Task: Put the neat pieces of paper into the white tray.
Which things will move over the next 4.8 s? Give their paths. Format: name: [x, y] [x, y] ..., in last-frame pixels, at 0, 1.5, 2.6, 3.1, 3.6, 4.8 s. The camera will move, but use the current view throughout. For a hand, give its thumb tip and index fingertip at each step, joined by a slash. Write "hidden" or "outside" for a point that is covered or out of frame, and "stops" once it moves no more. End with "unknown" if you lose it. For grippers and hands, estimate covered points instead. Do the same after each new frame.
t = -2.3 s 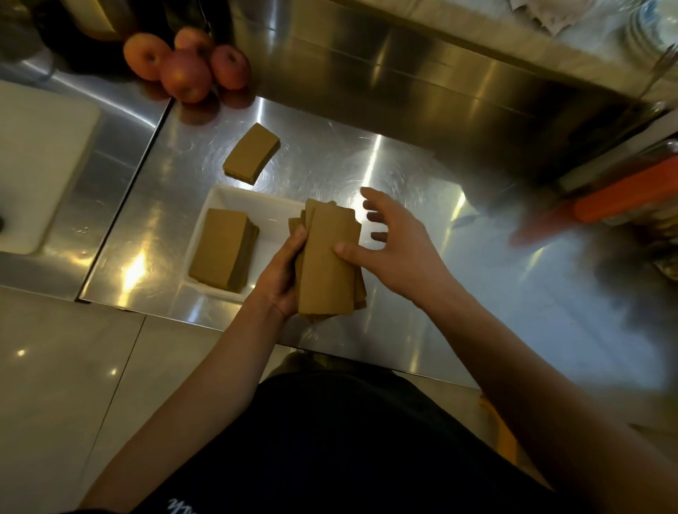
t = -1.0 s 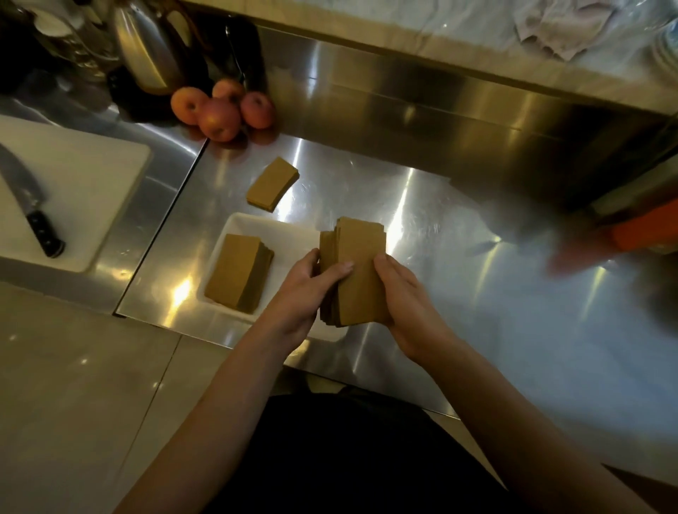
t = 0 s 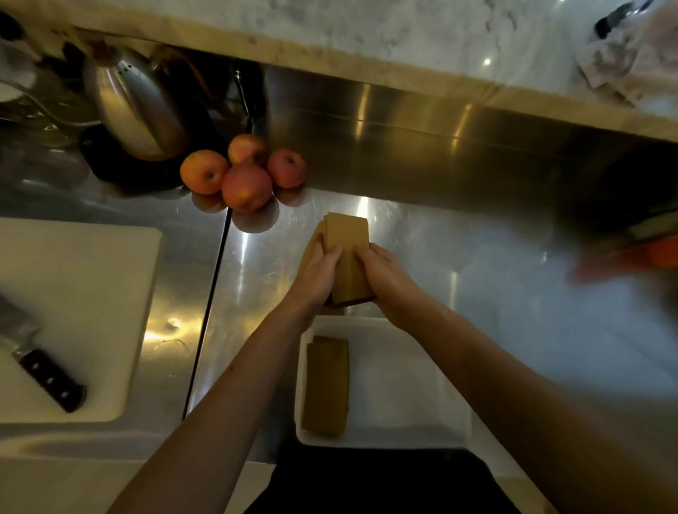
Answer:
thick stack of brown paper pieces: [349, 258] [340, 249] [558, 316] [577, 336] [563, 331] [562, 332]
left hand: [336, 240]/[322, 230] [341, 238]/[313, 232] [567, 332]/[532, 285] [599, 365]/[568, 307] [562, 362]/[539, 303] [565, 361]/[539, 305]
right hand: [357, 242]/[354, 243] [351, 238]/[345, 245] [574, 330]/[565, 291] [582, 359]/[574, 305] [563, 361]/[570, 305] [565, 359]/[560, 312]

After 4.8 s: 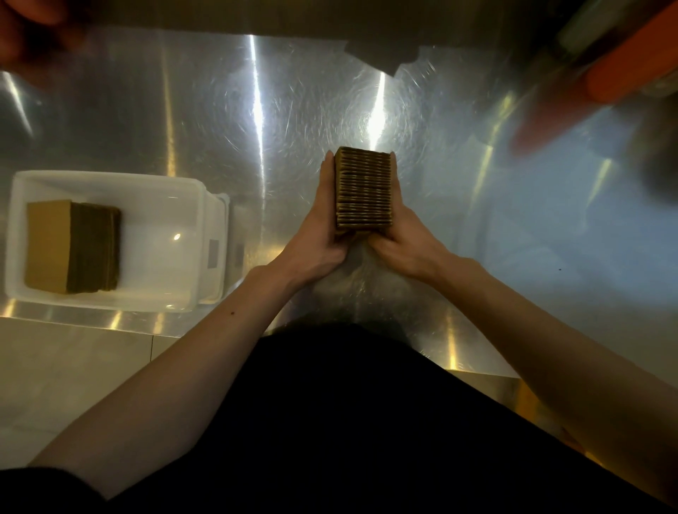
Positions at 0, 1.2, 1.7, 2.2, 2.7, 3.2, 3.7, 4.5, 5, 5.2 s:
thick stack of brown paper pieces: [363, 191] [359, 197] [357, 200] [356, 192] [342, 203] [201, 218] [124, 230] [191, 241] stops
left hand: [365, 228]/[326, 153] [352, 235]/[323, 159] [352, 231]/[330, 162] [356, 240]/[334, 164] [329, 237]/[321, 185] [182, 260]/[208, 213] [88, 260]/[145, 224] [178, 253]/[186, 236] [186, 246]/[198, 228] [187, 245]/[188, 222]
right hand: [359, 224]/[376, 165] [359, 225]/[374, 174] [351, 225]/[363, 174] [362, 232]/[358, 172] [356, 231]/[351, 197] [218, 245]/[227, 218] [114, 250]/[172, 218] [170, 231]/[191, 222] [166, 232]/[164, 232] [173, 232]/[164, 232]

